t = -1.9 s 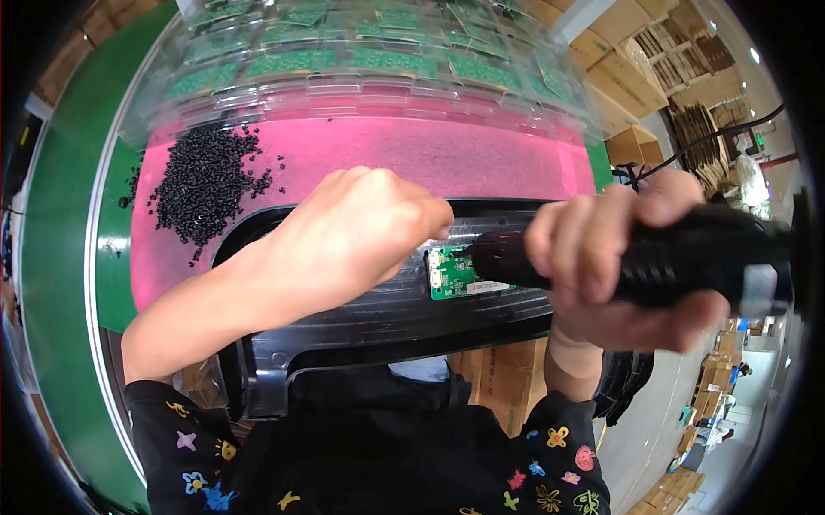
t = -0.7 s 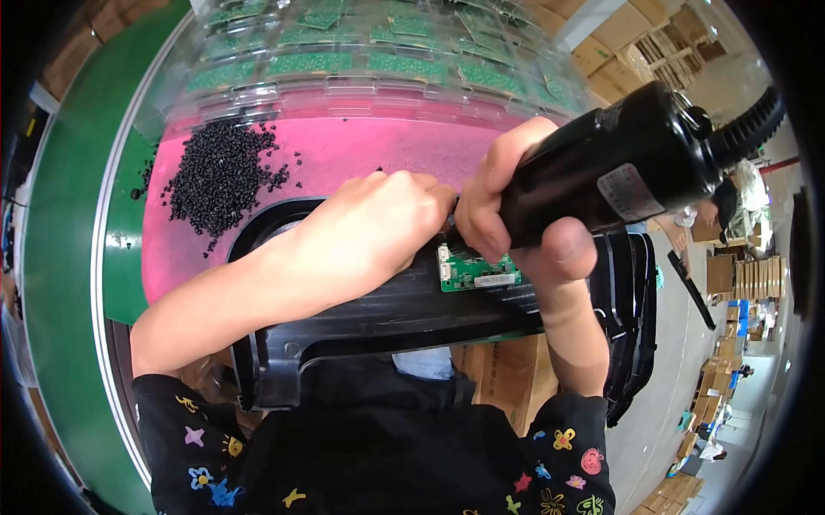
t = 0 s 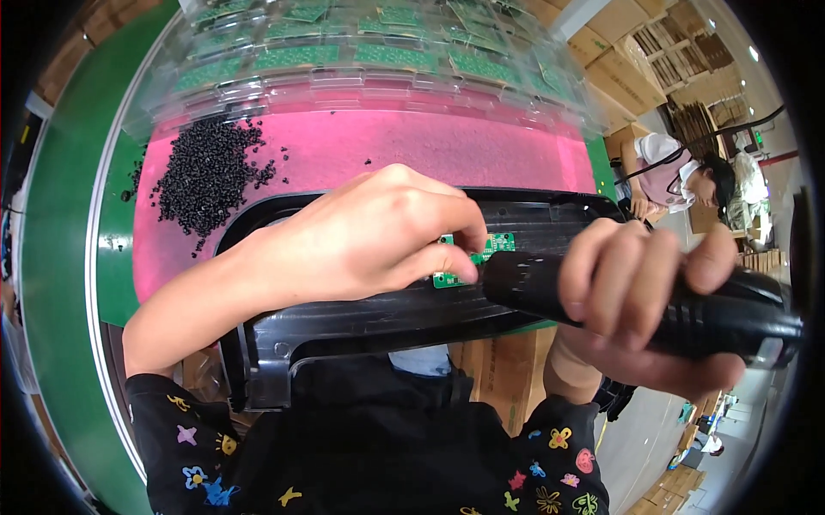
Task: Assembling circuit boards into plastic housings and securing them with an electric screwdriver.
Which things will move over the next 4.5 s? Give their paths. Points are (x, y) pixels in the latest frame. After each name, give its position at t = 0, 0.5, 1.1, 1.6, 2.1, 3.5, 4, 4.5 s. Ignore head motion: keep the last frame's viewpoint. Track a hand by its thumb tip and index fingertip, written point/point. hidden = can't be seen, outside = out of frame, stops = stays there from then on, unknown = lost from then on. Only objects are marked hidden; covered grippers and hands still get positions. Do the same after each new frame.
black electric screwdriver: (644, 304) (596, 286) (578, 206) (569, 128) stops
black plastic housing: (419, 296) (419, 296) (419, 296) (450, 267) (57, 228) (37, 309) stops
green circuit board: (473, 260) (473, 260) (473, 260) (463, 256) hidden (34, 317) stops
black plastic housing: hidden hidden hidden (649, 292) (627, 293) (427, 271) (413, 264) (430, 281)
left hand: (462, 265)/(463, 240) (443, 215)/(445, 199) (420, 178)/(428, 142) (295, 205)/(283, 189) (24, 305)/(21, 284) (358, 219)/(342, 193) (339, 210)/(325, 195) (283, 123)/(266, 34)
right hand: (724, 407)/(708, 264) (622, 399)/(562, 252) (645, 155)/(588, 139) (734, 266)/(739, 262) (595, 309)/(618, 302) (483, 296)/(467, 265) (377, 9)/outside (423, 111)/(371, 56)

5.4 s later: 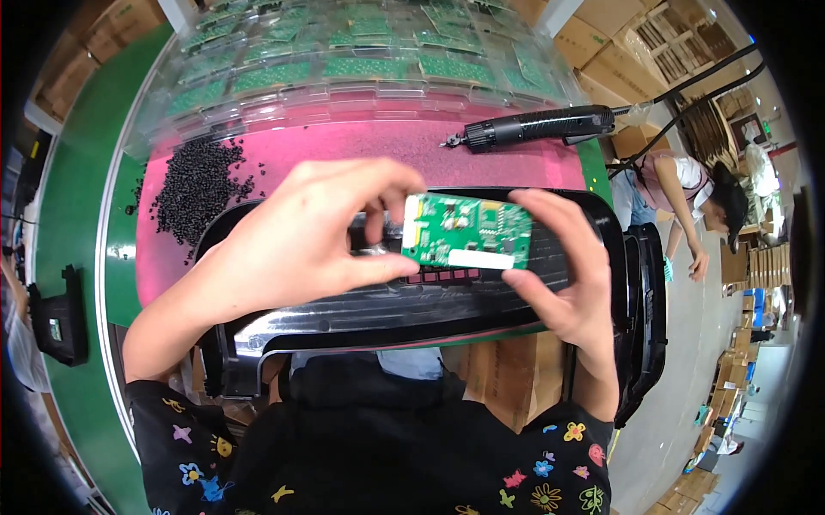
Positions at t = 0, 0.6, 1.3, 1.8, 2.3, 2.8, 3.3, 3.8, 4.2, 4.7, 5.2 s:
black electric screwdriver: (535, 127) (535, 127) (535, 127) (521, 75) (609, 213) (641, 302) (630, 349) (641, 274) (620, 213) (612, 201) (615, 249)
green circuit board: (467, 233) (440, 260) (437, 256) (435, 259) (447, 250) (447, 250) (447, 250) (442, 258) stops
left hand: (403, 267)/(420, 194) (383, 290)/(397, 237) (388, 285)/(397, 227) (401, 253)/(400, 220) (421, 297)/(431, 287) (413, 259)/(420, 244) (420, 291)/(425, 274) (405, 273)/(393, 256) (392, 301)/(405, 273) (387, 295)/(404, 269) (395, 287)/(403, 263)
right hand: (508, 275)/(525, 201) (487, 291)/(480, 228) (588, 167)/(607, 121) (537, 49)/(519, 45) (761, 186)/(681, 103) (750, 381)/(719, 248) (721, 465)/(746, 336) (732, 377)/(710, 240) (681, 225)/(604, 161) (651, 204)/(579, 158) (706, 293)/(647, 187)

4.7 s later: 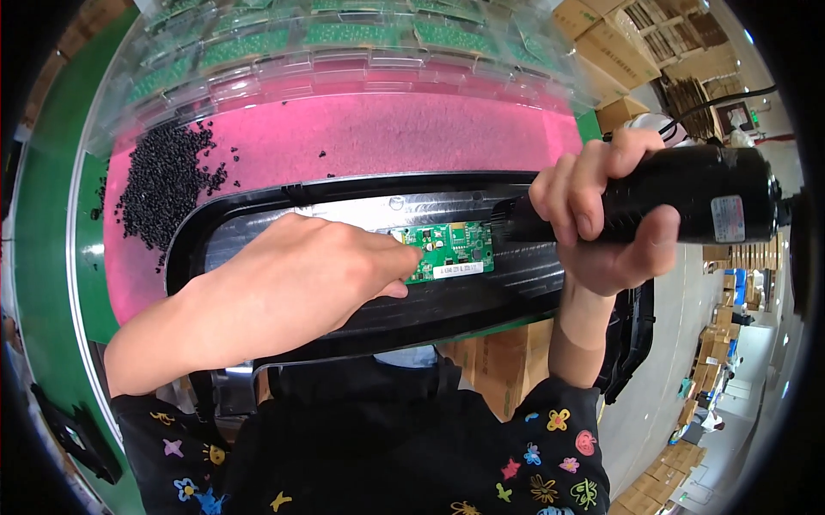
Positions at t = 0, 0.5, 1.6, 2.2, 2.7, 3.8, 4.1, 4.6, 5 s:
black electric screwdriver: (638, 201) (641, 269) (639, 266) (628, 249) (640, 375) (561, 238) (548, 231) (535, 313) (536, 268)
green circuit board: (446, 251) (445, 253) (445, 253) (445, 252) (425, 262) stops
left hand: (384, 293)/(401, 263) (394, 285)/(401, 258) (393, 279)/(377, 255) (381, 304)/(365, 282) (417, 302)/(408, 271) (384, 190)/(391, 177) (385, 190)/(392, 175) (375, 238)/(400, 225) (399, 215)/(383, 207)
right hand: (689, 218)/(610, 153) (733, 318)/(695, 205) (699, 312)/(653, 216) (676, 290)/(619, 199) (725, 446)/(743, 354) (681, 279)/(550, 145) (651, 269)/(536, 143) (717, 403)/(688, 223) (620, 403)/(562, 190)

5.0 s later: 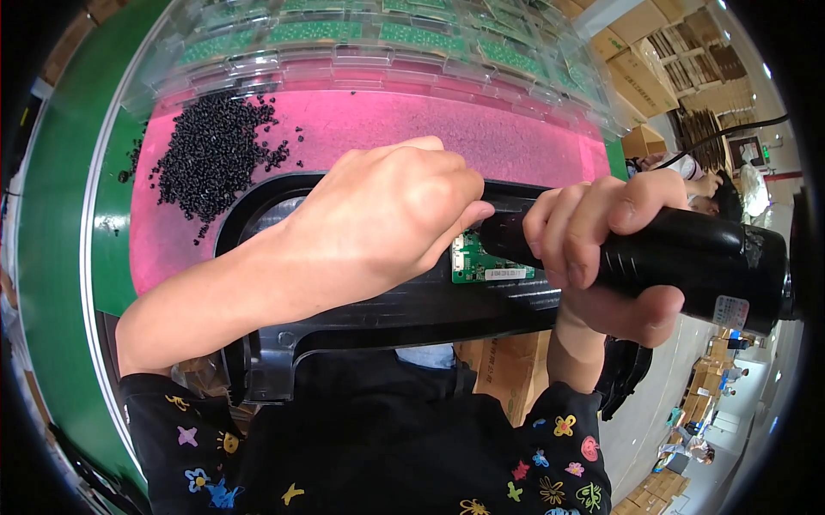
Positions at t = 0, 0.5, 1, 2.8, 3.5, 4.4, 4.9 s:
black electric screwdriver: (638, 252) (619, 231) (649, 263) (643, 293) (584, 143) (552, 131) (552, 131)
black plastic housing: (425, 283) (425, 283) (425, 283) (425, 283) (446, 286) (31, 286) hidden
green circuit board: (491, 259) (491, 259) (491, 259) (491, 259) (529, 287) (81, 360) hidden
black plastic housing: hidden hidden hidden hidden (661, 349) (630, 306) (674, 291)
left hand: (466, 214)/(453, 205) (462, 206)/(457, 189) (451, 224)/(451, 208) unknown
right hand: (675, 357)/(632, 206) (672, 259)/(596, 171) (712, 306)/(647, 197) (623, 365)/(572, 246) (630, 178)/(617, 159) (602, 320)/(610, 318) (651, 332)/(662, 327)

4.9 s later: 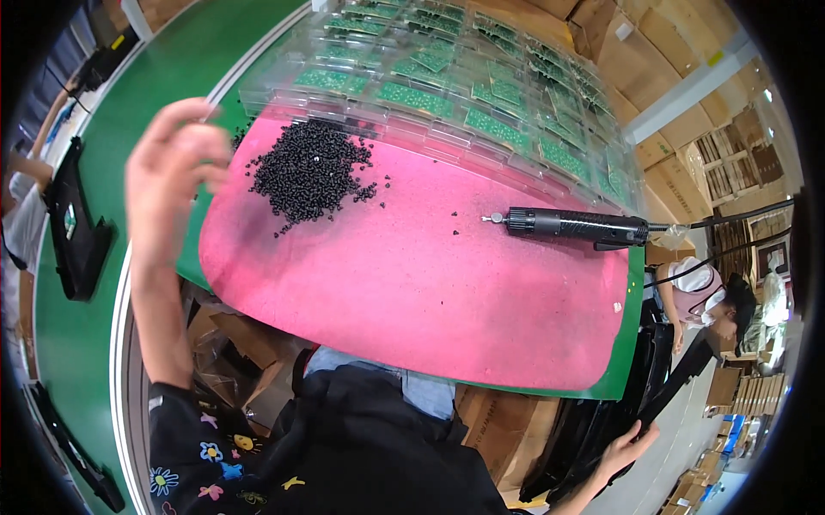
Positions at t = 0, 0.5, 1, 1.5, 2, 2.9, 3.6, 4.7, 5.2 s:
black electric screwdriver: (574, 227) (574, 227) (574, 227) (574, 227) (574, 227) (574, 227) (574, 227) (581, 205) (613, 197)
black plastic housing: (670, 386) (514, 336) (453, 322) (455, 300) (450, 310) stops
green circuit board: hidden hidden hidden hidden (369, 22) (512, 312) stops
left hand: (197, 156)/(216, 119) (472, 211)/(469, 203) (415, 270)/(426, 236) (428, 225)/(436, 205) (380, 94)/(393, 41) (457, 316)/(491, 269) (452, 318)/(480, 278) (343, 170)/(358, 159) (409, 167)/(420, 155)
right hand: (640, 421)/(652, 417) (536, 413)/(530, 395) (481, 316)/(486, 288) (347, 50)/(355, 33) (417, 66)/(403, 33) (538, 347)/(562, 301) (526, 341)/(544, 297) (642, 184)/(668, 182) (668, 172)/(641, 157)

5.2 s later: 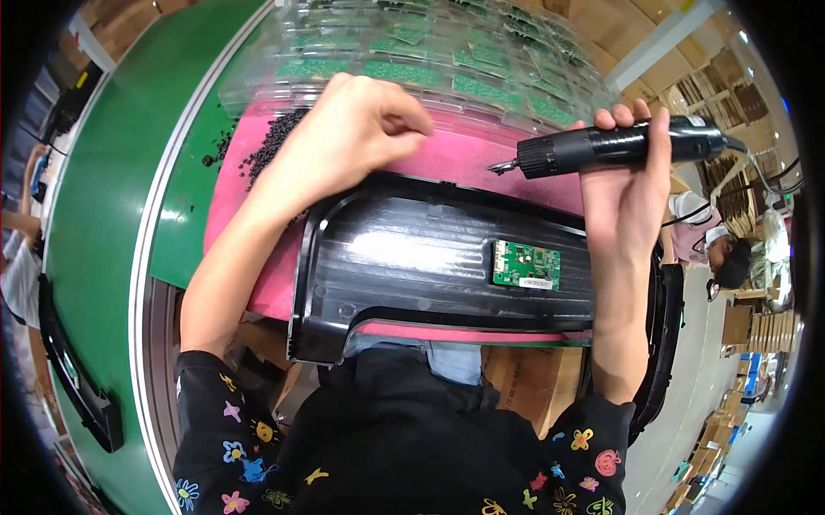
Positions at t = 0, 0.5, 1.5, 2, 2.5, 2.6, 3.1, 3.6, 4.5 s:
black electric screwdriver: (616, 145) (686, 270) (670, 295) (656, 263) (676, 257) (673, 251) (665, 246) (666, 262) (669, 311)
green circuit board: (526, 265) (526, 265) (526, 265) (526, 265) (533, 265) (531, 267) (527, 269) (530, 267) (550, 260)
left hand: (412, 139)/(421, 126) (553, 230)/(572, 219) (529, 249)/(564, 217) (525, 247)/(533, 220) (506, 260)/(509, 244) (492, 275)/(498, 259) (466, 271)/(483, 259) (476, 267)/(489, 258) (535, 275)/(540, 256)
right hand: (666, 117)/(637, 105) (766, 286)/(751, 231) (747, 356)/(741, 284) (731, 252)/(711, 222) (714, 245)/(689, 208) (695, 233)/(675, 206) (669, 225)/(657, 203) (706, 258)/(682, 209) (741, 380)/(750, 317)

